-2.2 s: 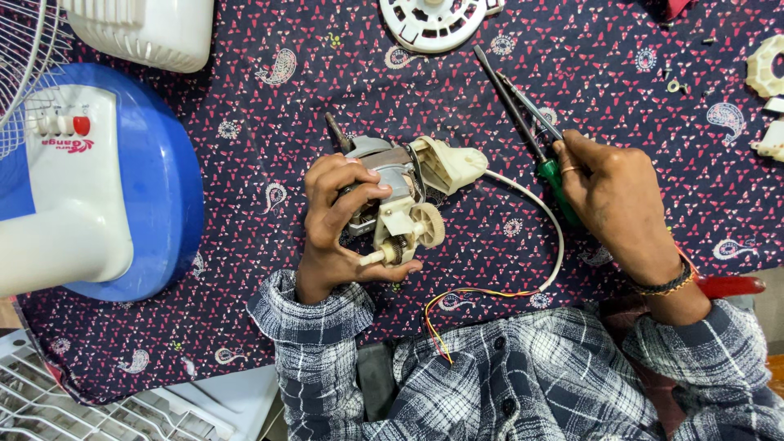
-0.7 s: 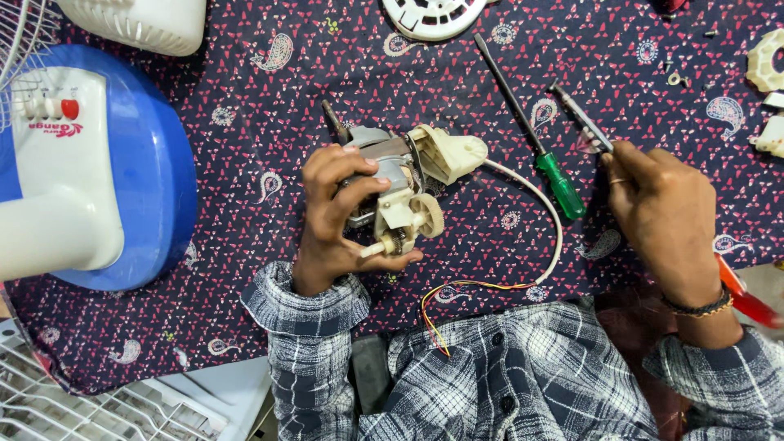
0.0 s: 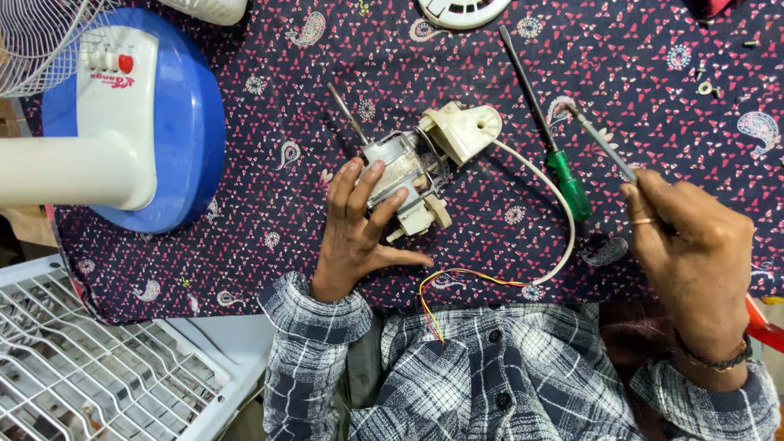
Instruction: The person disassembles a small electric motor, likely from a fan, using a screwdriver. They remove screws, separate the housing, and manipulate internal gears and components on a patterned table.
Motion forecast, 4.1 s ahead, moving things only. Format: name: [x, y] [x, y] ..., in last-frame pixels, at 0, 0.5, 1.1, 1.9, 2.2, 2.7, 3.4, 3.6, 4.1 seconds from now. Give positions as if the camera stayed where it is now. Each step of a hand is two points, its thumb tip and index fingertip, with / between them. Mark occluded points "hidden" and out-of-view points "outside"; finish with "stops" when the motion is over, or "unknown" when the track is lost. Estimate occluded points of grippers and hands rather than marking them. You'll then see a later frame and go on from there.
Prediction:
metal fan motor with cream gearbox, bracket and cable: [402, 172] [388, 186] [388, 186] [400, 178] [391, 166] [386, 160] [388, 152] [393, 153] [398, 151]
long socket wrench with red T-handle: [680, 228] [660, 286] [630, 284] [562, 319] [556, 309] [543, 288] [564, 283] [564, 288] [544, 293]
left hand: [434, 265]/[402, 192] [502, 224]/[507, 187] [424, 245]/[469, 221] [438, 232]/[420, 175] [436, 215]/[394, 158] [417, 201]/[388, 153] [404, 184]/[389, 149] [417, 197]/[387, 149] [419, 210]/[390, 145]
right hand: [624, 194]/[632, 178] [595, 273]/[590, 237] [580, 290]/[570, 253] [512, 300]/[510, 273] [503, 291]/[501, 264] [488, 272]/[490, 247] [505, 266]/[507, 240] [507, 270]/[510, 245] [493, 275]/[495, 250]

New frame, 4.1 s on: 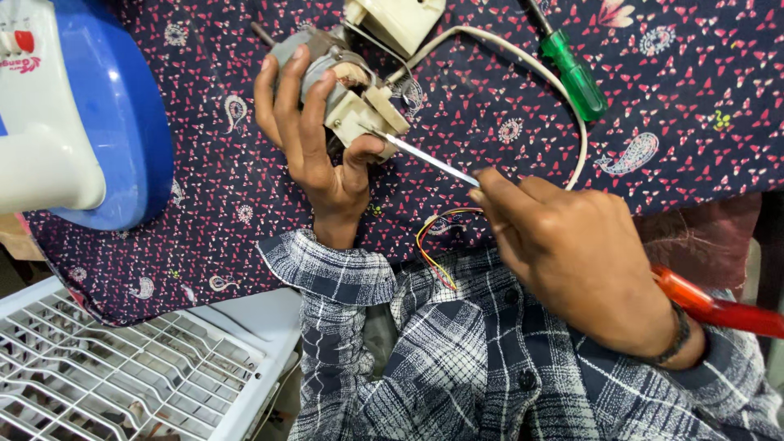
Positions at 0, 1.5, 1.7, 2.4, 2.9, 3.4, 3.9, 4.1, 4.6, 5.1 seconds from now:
metal fan motor with cream gearbox, bracket and cable: [333, 78] [322, 74] [313, 73] [290, 85] [292, 81] [299, 82] stops
long socket wrench with red T-handle: [551, 223] [543, 205] [551, 193] [566, 120] [568, 138] [539, 86] [565, 128] [570, 119] [556, 117] [548, 134]
left hand: [380, 150]/[330, 74] [378, 129]/[310, 66] [375, 120]/[303, 64] [363, 110]/[290, 71] [372, 109]/[297, 74] [383, 107]/[308, 77] [383, 110]/[306, 76] [384, 110]/[305, 75] [385, 109]/[307, 74] [387, 114]/[317, 76]
right hand: [486, 212]/[486, 181] [482, 194]/[472, 143] [476, 168]/[470, 144] [470, 123]/[465, 106] [486, 132]/[473, 98] [475, 110]/[470, 81] [496, 141]/[453, 105] [499, 138]/[451, 99] [492, 138]/[446, 99] [467, 138]/[446, 109]

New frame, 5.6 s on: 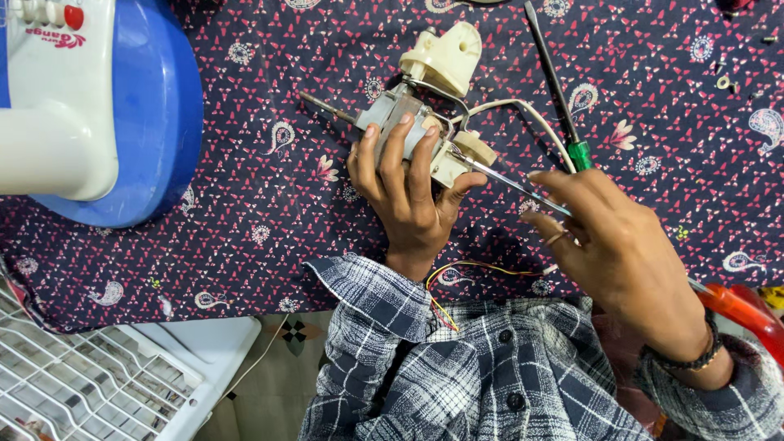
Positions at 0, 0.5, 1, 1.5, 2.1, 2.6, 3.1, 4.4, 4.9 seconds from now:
long socket wrench with red T-handle: [619, 243] [609, 221] [604, 209] [622, 215] [632, 198] [631, 209] [635, 207] [643, 213] [643, 198]
left hand: [484, 180]/[431, 130] [489, 172]/[438, 130] [495, 227]/[474, 195] [526, 178]/[538, 165] [545, 179]/[548, 142] [545, 175]/[538, 155] [550, 172]/[546, 164] [414, 133]/[433, 104] [415, 116]/[430, 103]
right hand: [533, 222]/[537, 186] [543, 209]/[546, 185] [546, 197]/[551, 181] [550, 198]/[570, 157] [616, 206]/[607, 184] [591, 208]/[599, 190] [577, 212]/[594, 185] [570, 181]/[577, 208] [574, 195]/[577, 168]

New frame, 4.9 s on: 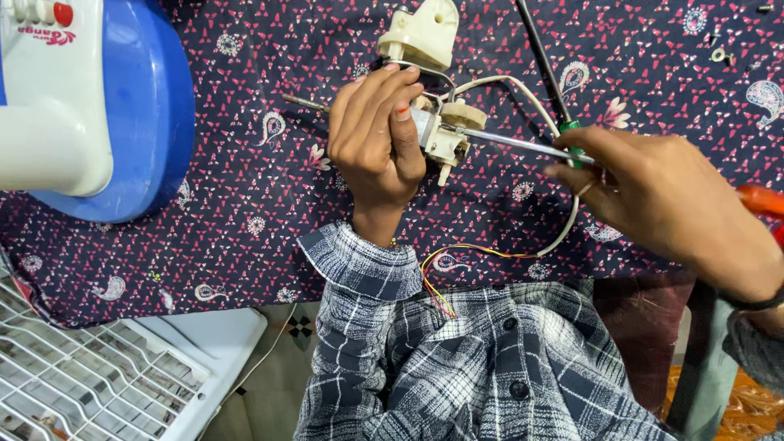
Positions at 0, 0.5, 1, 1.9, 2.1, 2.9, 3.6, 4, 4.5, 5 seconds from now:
metal fan motor with cream gearbox, bracket and cable: [398, 120] [396, 118] [390, 126] [379, 121] [388, 118] [396, 120] [397, 131] stops
long socket wrench with red T-handle: [631, 172] [637, 166] [657, 149] [630, 151] [627, 151] [620, 193] [613, 217] [595, 249] [585, 244] [594, 232]
left hand: [398, 98]/[414, 86] [399, 98]/[414, 81] [520, 137]/[526, 111] [513, 149]/[503, 100] [446, 147]/[372, 43] [444, 180]/[415, 79] [429, 161]/[408, 87] [413, 137]/[408, 84] [403, 125]/[408, 80] [401, 126]/[405, 80]
right hand: [563, 173]/[564, 146] [564, 165]/[550, 147] [571, 160]/[573, 111] unknown

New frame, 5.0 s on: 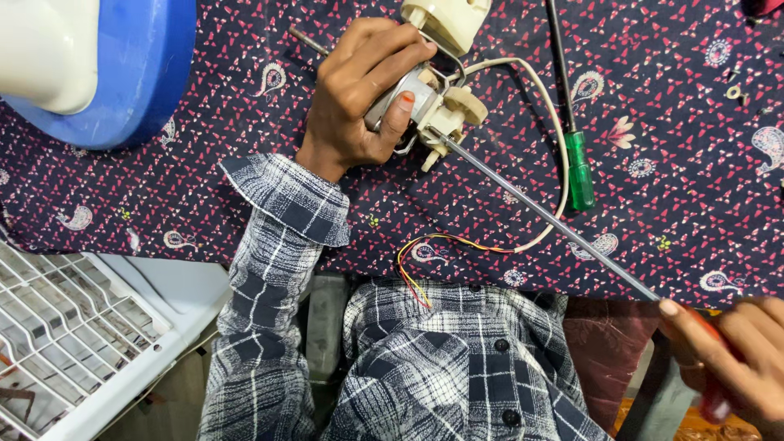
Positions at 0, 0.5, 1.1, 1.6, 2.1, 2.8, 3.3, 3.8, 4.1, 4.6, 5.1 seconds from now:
long socket wrench with red T-handle: [588, 247] [602, 252] [599, 247] [608, 250] [601, 236] [590, 223] [611, 228] [624, 220] [626, 223] [624, 226] [618, 226]
left hand: [411, 93]/[424, 46] [473, 146]/[498, 132] [568, 238]/[580, 220] [572, 231]/[589, 214] [565, 221]/[578, 206] [577, 228]/[569, 225] [542, 221]/[562, 206] [409, 77]/[430, 63] [412, 78]/[430, 63] [413, 76]/[427, 65] [407, 74]/[425, 60]
right hand: [675, 338]/[668, 302] outside/[756, 252] [763, 327]/outside [747, 348]/[773, 324] [716, 377]/[752, 346] [675, 317]/[715, 286] [598, 236]/[588, 200] [608, 234]/[595, 195] [613, 230]/[595, 193] [615, 225]/[594, 198] [612, 239]/[589, 199]

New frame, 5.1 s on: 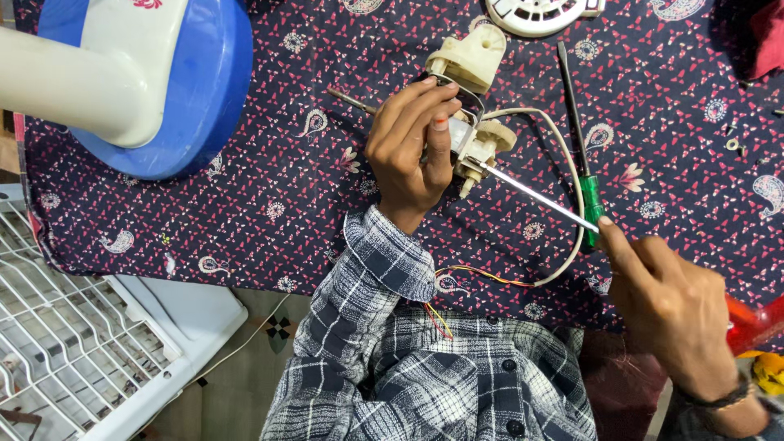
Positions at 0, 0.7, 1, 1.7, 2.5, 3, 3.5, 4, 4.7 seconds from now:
metal fan motor with cream gearbox, bracket and cable: [436, 130] [442, 132] [444, 132] [440, 133] [425, 132] [447, 137] [429, 98] [452, 125] [485, 145]
long socket wrench with red T-handle: [631, 250] [616, 277] [649, 246] [608, 271] [682, 194] [677, 183] [679, 202] [696, 217] [680, 197]
left hand: [440, 112]/[454, 100] [449, 122]/[463, 113] [450, 116]/[462, 108] [450, 123]/[458, 109] [450, 144]/[406, 73] [459, 170]/[445, 89] [379, 71]/[419, 41] [403, 94]/[452, 60] [462, 139]/[494, 79]
right hand: [626, 262]/[602, 224] [582, 276]/[568, 248] [618, 261]/[611, 225] [572, 238]/[604, 278] [653, 173]/[672, 175] [656, 164]/[670, 168] [655, 171]/[670, 171] [661, 206]/[682, 176] [506, 248]/[577, 189]

